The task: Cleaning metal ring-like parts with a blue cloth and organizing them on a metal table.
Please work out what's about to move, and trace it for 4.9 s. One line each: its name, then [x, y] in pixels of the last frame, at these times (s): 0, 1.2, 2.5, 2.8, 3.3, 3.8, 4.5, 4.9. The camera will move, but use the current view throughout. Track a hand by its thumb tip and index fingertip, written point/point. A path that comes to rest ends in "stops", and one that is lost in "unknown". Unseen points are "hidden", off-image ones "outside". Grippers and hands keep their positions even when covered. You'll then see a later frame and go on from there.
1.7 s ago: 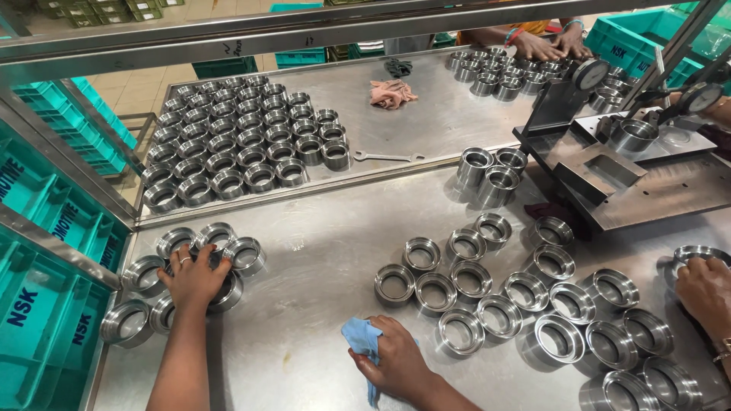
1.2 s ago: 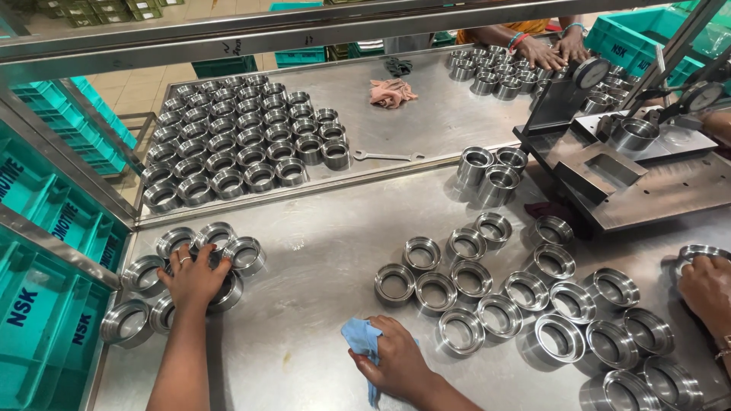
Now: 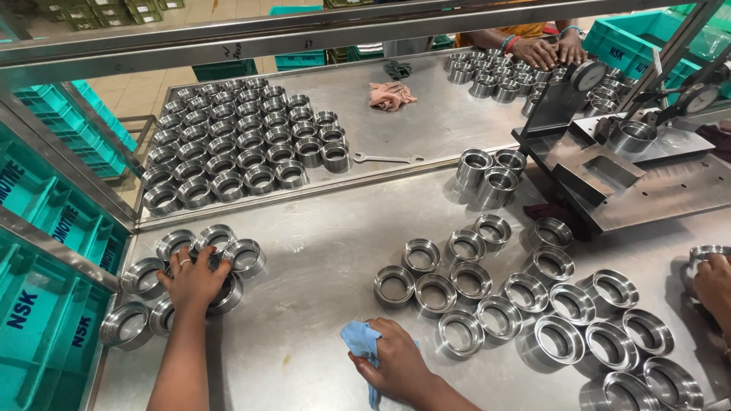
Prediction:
blue cloth: [363, 342] [362, 340] [378, 328] [370, 336] [386, 324] [387, 308] [385, 327] [388, 331]
steel ring: [243, 257] [243, 257] [333, 344] [334, 342] [345, 344] [336, 329] [364, 359] [366, 359]
left hand: [227, 262]/[212, 250] [228, 260]/[213, 247] [355, 364]/[338, 347] [355, 361]/[340, 343] [366, 376]/[347, 360] [349, 344]/[335, 308] [377, 390]/[374, 338] [380, 386]/[371, 328]
right hand: [355, 361]/[361, 349] [353, 357]/[361, 346] [364, 316]/[360, 305] [356, 336]/[353, 328] [372, 310]/[369, 305] [373, 302]/[381, 273] [353, 352]/[355, 337] [355, 340]/[352, 333]

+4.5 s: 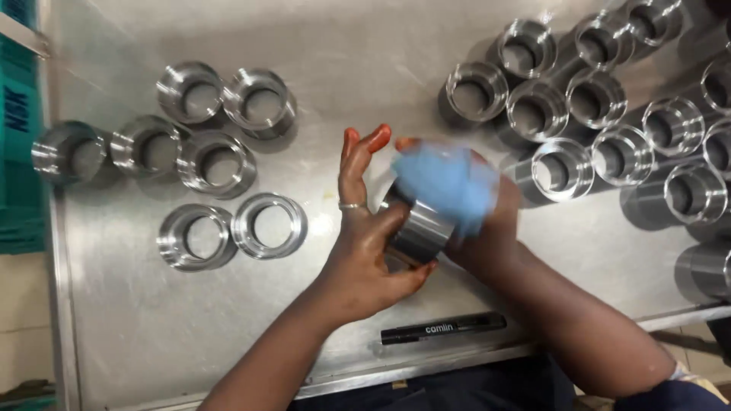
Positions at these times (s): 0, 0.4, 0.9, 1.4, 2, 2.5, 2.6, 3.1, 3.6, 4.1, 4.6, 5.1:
blue cloth: [448, 185] [445, 188] [408, 187] [409, 133] [408, 172] [397, 161] [412, 145] [463, 116] [449, 139] [447, 131] [450, 133] [386, 193]
steel ring: [418, 226] [418, 225] [360, 194] [399, 171] [361, 163] [410, 134] [420, 124] [421, 86] stops
steel ring: [258, 102] [258, 102] [258, 102] [258, 102] [258, 102] [258, 102] [258, 96] [279, 126] [309, 150] [308, 146] [311, 140] [375, 149]
left hand: [433, 267]/[442, 205] [435, 261]/[439, 189] [334, 192]/[375, 150] [445, 272]/[383, 140] [387, 185]/[389, 165] [353, 161]/[345, 142] [320, 149]/[281, 112] [323, 161]/[287, 131] [344, 167]/[317, 152] [330, 164]/[310, 138] [349, 156]/[323, 127] [418, 204]/[402, 133]
right hand: [397, 211]/[399, 190] [396, 193]/[389, 181] [389, 199]/[387, 173] [414, 225]/[393, 148] [382, 201]/[381, 142] [396, 192]/[400, 166] [407, 166]/[419, 147] [454, 121]/[454, 63] [488, 138]/[451, 57] [479, 134]/[441, 70] [495, 136]/[450, 59] [381, 207]/[379, 188]

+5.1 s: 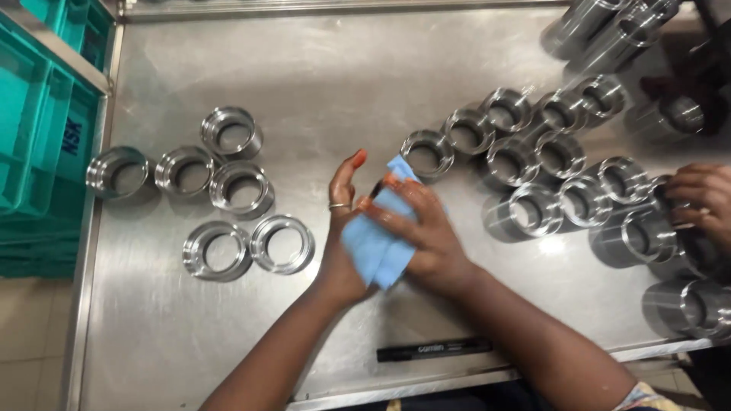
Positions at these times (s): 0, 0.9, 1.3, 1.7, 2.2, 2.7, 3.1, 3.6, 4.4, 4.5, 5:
blue cloth: [383, 234] [413, 191] [362, 250] [401, 240] [409, 201] [424, 163] [407, 175] [367, 210] [471, 159] [463, 173] [435, 177]
steel ring: [375, 196] [384, 212] [344, 189] [386, 191] [366, 185] [419, 248] [423, 239] [475, 201] stops
steel ring: [281, 244] [281, 244] [281, 244] [281, 244] [281, 244] [281, 244] [281, 244] [281, 244] [281, 244] [296, 236] [368, 197]
left hand: [409, 246]/[396, 187] [398, 255]/[405, 221] [298, 178]/[358, 169] [431, 261]/[412, 184] [370, 203]/[385, 192] [411, 272]/[406, 256] [386, 212]/[378, 204] [349, 229]/[322, 181] [350, 216]/[312, 212] [325, 225]/[283, 235] [392, 227]/[374, 202]
right hand: [378, 247]/[377, 229] [407, 212]/[392, 184] [354, 254]/[357, 232] [436, 182]/[382, 184] [378, 219]/[378, 188] [404, 193]/[416, 158] [404, 211]/[413, 175] [385, 228]/[379, 217] [466, 185]/[459, 118] [466, 183]/[462, 115] [419, 198]/[403, 165]

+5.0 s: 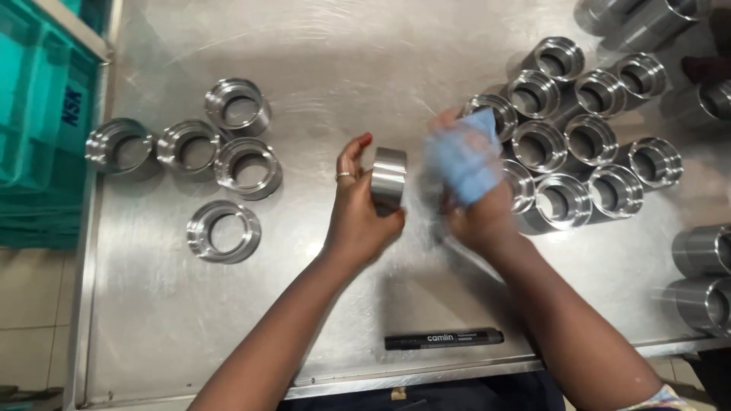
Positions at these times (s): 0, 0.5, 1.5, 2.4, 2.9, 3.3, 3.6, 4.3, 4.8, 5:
blue cloth: [466, 158] [457, 190] [437, 229] [474, 182] [448, 159] [435, 180] [432, 215] [445, 171] [436, 237] [450, 174]
steel ring: [388, 178] [432, 212] [370, 201] [418, 224] [426, 183] [444, 142] stops
steel ring: [248, 168] [248, 168] [248, 168] [248, 168] [260, 173] [413, 216] [409, 239] [384, 186] [435, 194] [411, 218]
left hand: [413, 208]/[395, 180] [441, 259]/[444, 219] [310, 171]/[382, 147] [431, 240]/[420, 207] [303, 188]/[269, 174] [410, 249]/[427, 214] [433, 266]/[438, 216] [350, 198]/[396, 151] [439, 235]/[431, 229] [427, 226]/[422, 208]
right hand: [446, 179]/[430, 144] [421, 187]/[427, 160] [397, 244]/[405, 207] [489, 173]/[448, 155] [436, 196]/[440, 156] [401, 196]/[406, 173] [407, 206]/[406, 173] [409, 234]/[435, 164] [503, 159]/[420, 166] [443, 182]/[426, 154]

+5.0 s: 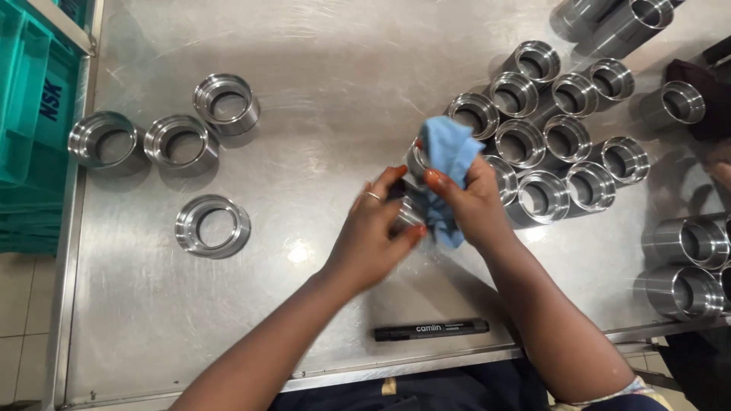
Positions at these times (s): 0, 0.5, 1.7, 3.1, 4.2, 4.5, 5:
blue cloth: [448, 166] [438, 146] [450, 269] [432, 235] [448, 185] [459, 190] [443, 208]
steel ring: [409, 209] [434, 186] [447, 177] stops
steel ring: [212, 226] [212, 226] [436, 219] [417, 194] [393, 196] stops
steel ring: [225, 103] [225, 103] [225, 103] [225, 103] [269, 151] [378, 191] [421, 236]
left hand: [424, 217]/[418, 200] [323, 196]/[276, 165] [437, 259]/[445, 200] [430, 249]/[445, 216] [307, 171]/[267, 161] [396, 214]/[375, 184] [432, 268]/[433, 221]
right hand: [442, 174]/[423, 146] [451, 168]/[445, 154] [405, 208]/[403, 192] [465, 154]/[391, 170] [445, 195]/[423, 145] [418, 212]/[440, 151] [408, 208]/[412, 176]

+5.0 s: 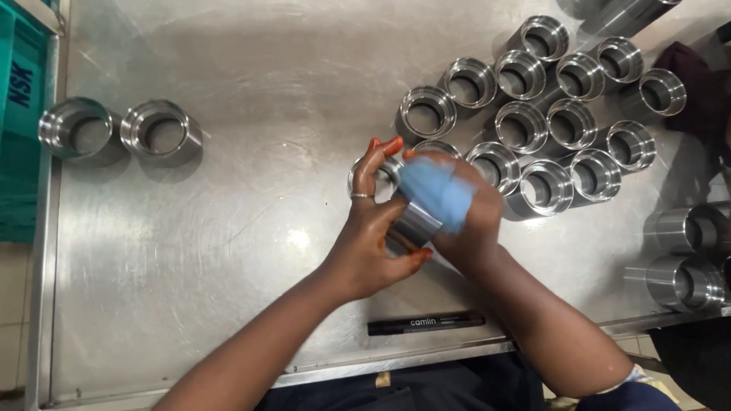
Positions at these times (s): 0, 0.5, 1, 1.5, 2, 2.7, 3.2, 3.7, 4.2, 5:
blue cloth: [436, 192] [387, 224] [433, 250] [470, 150] [457, 152] [381, 243] [447, 201] [401, 241] [434, 246] [510, 137]
steel ring: [413, 221] [373, 171] [418, 196] [400, 215] [441, 228] stops
steel ring: [161, 131] [161, 131] [161, 131] [161, 131] [161, 131] [415, 204] [428, 230] [386, 184] [424, 194] [403, 245]
left hand: [425, 253]/[426, 206] [332, 170]/[374, 163] [443, 245]/[419, 165] [433, 262]/[428, 241] [309, 137]/[263, 112] [406, 215]/[365, 135] [433, 261]/[438, 208] [328, 164]/[380, 168] [451, 249]/[427, 171] [378, 269]/[394, 262]
right hand: [400, 193]/[404, 159] [369, 224]/[371, 199] [479, 156]/[404, 164] [459, 176]/[439, 128] [430, 164]/[438, 139] [377, 244]/[378, 230] [407, 205]/[418, 173] [387, 240]/[375, 225] [485, 164]/[403, 176] [488, 136]/[498, 104]

